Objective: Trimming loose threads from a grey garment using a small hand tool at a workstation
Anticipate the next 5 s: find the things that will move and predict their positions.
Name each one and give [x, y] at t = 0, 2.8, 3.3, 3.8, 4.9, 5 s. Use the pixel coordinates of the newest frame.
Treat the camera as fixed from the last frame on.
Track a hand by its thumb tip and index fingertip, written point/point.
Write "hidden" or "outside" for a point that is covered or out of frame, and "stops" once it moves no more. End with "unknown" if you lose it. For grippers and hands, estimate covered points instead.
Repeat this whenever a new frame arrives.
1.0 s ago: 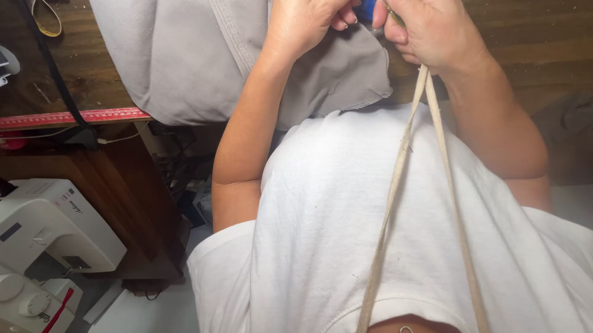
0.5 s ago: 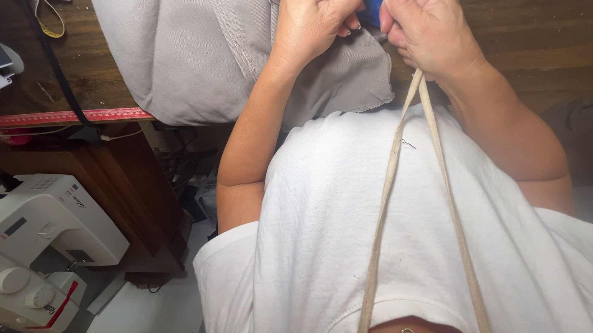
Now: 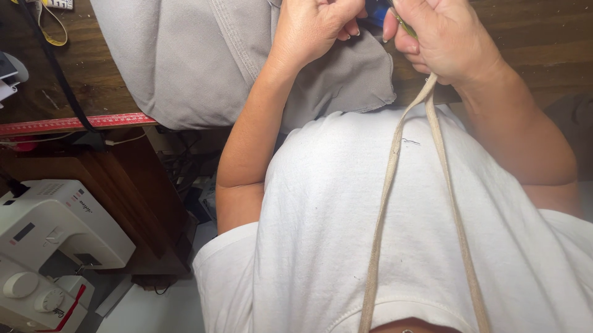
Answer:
green-handled thread snips: [404, 24] hidden outside [436, 4] [400, 40] [400, 41]
left hand: [357, 2]/[357, 20] outside [381, 3]/outside outside outside/[357, 22] outside/[354, 24]

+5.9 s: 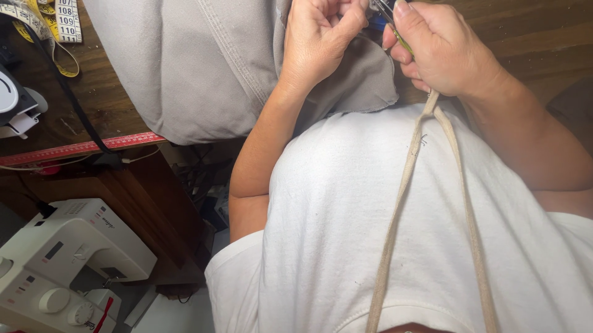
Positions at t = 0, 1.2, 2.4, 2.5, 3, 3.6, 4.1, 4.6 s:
green-handled thread snips: [398, 34] [397, 39] [389, 27] [388, 25] [396, 33] [394, 24] stops
left hand: [362, 4]/[352, 24] [356, 11]/[338, 22] [358, 9]/[337, 24] [359, 8]/[336, 24] [365, 4]/[347, 18] outside/[345, 21] [363, 4]/[347, 22] [364, 8]/[356, 19]
right hand: [398, 0]/[389, 44] [389, 2]/[385, 41] outside/[387, 39] [386, 3]/[388, 41] outside/[391, 39] [396, 2]/[393, 41] [394, 1]/[392, 41] outside/[385, 37]

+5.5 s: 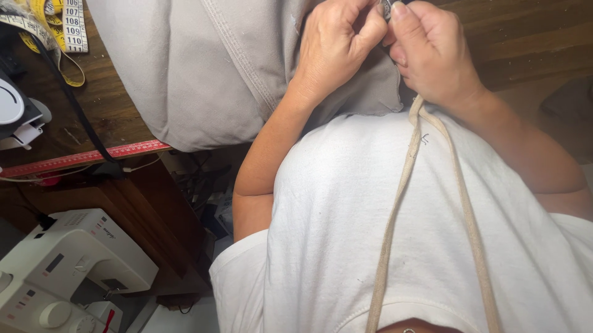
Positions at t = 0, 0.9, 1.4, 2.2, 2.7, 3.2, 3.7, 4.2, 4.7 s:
grey garment: [235, 69] [235, 67] [239, 68] [237, 69] [239, 67] [248, 59] [259, 58] [247, 70] [243, 75]
green-handled thread snips: [396, 28] [395, 24] [406, 34] [403, 37] [404, 36] [427, 22] [450, 7] [447, 16] [455, 20]
left hand: [376, 13]/[372, 25] [376, 12]/[373, 20] [376, 8]/[368, 20] [373, 13]/[367, 32] [373, 11]/[362, 25] [381, 6]/[375, 18] outside/[385, 16] [392, 19]/[397, 36] [403, 23]/[399, 37]
right hand: [396, 7]/[393, 42] [397, 3]/[398, 39] [406, 4]/[397, 45] [405, 5]/[394, 44] [405, 4]/[398, 45] outside outside/[429, 2] [412, 3]/[421, 19] [414, 6]/[438, 10]

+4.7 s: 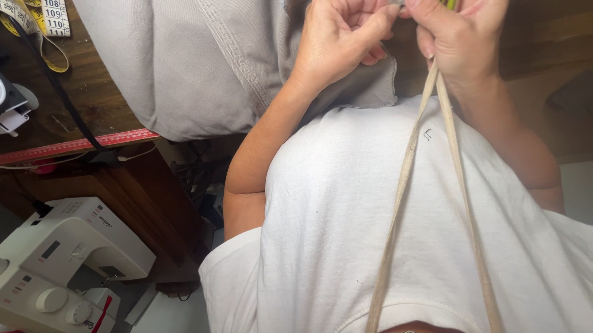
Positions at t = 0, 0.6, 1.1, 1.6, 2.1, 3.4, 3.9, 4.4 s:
grey garment: [228, 61] [227, 62] [228, 63] [231, 63] [235, 52] [241, 49] stops
green-handled thread snips: [450, 6] [448, 6] [446, 38] [422, 43] [421, 27] [421, 43] [415, 38] [438, 3]
left hand: [394, 8]/[390, 24] [387, 6]/[386, 19] [386, 9]/[384, 33] [386, 8]/[382, 24] [390, 4]/[389, 22] [388, 8]/[386, 24] [385, 12]/[385, 27] [383, 15]/[380, 23]
right hand: outside outside outside/[417, 25] [418, 11]/[402, 54] [420, 8]/[406, 54] [415, 6]/[408, 53] [410, 8]/[409, 53] outside/[415, 7]

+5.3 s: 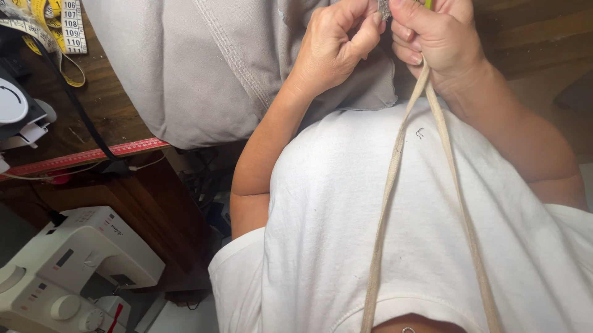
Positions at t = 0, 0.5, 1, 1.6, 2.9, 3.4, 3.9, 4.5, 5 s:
green-handled thread snips: [428, 6] hidden hidden hidden hidden hidden hidden [409, 13] [464, 10]
left hand: [376, 18]/[372, 34] [375, 7]/[377, 21] [377, 15]/[367, 26] [374, 17]/[360, 27] [377, 8]/[373, 26] [379, 10]/[374, 26] [378, 14]/[362, 27] [378, 15]/[363, 31] [384, 16]/[369, 36]

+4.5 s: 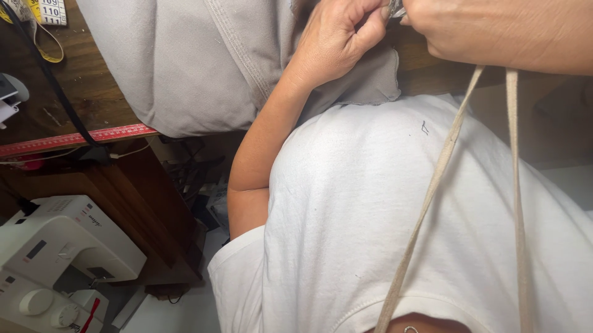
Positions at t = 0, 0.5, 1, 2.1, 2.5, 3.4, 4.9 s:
grey garment: [230, 57] [233, 58] [239, 62] [245, 60] [244, 61] [243, 58] [246, 53]
green-handled thread snips: [406, 13] [464, 14] [427, 27] [422, 60] [422, 60] [421, 65] [427, 58]
left hand: [380, 13]/[364, 28] [388, 14]/[370, 33] [395, 9]/[372, 44] [392, 22]/[388, 39] [392, 22]/[387, 43] [391, 18]/[386, 43] [388, 21]/[382, 43]
right hand: [499, 34]/[525, 23] [409, 37]/[454, 31] [395, 6]/[416, 26] [418, 38]/[409, 66] [415, 33]/[409, 66] [416, 36]/[402, 73] [421, 31]/[409, 70]

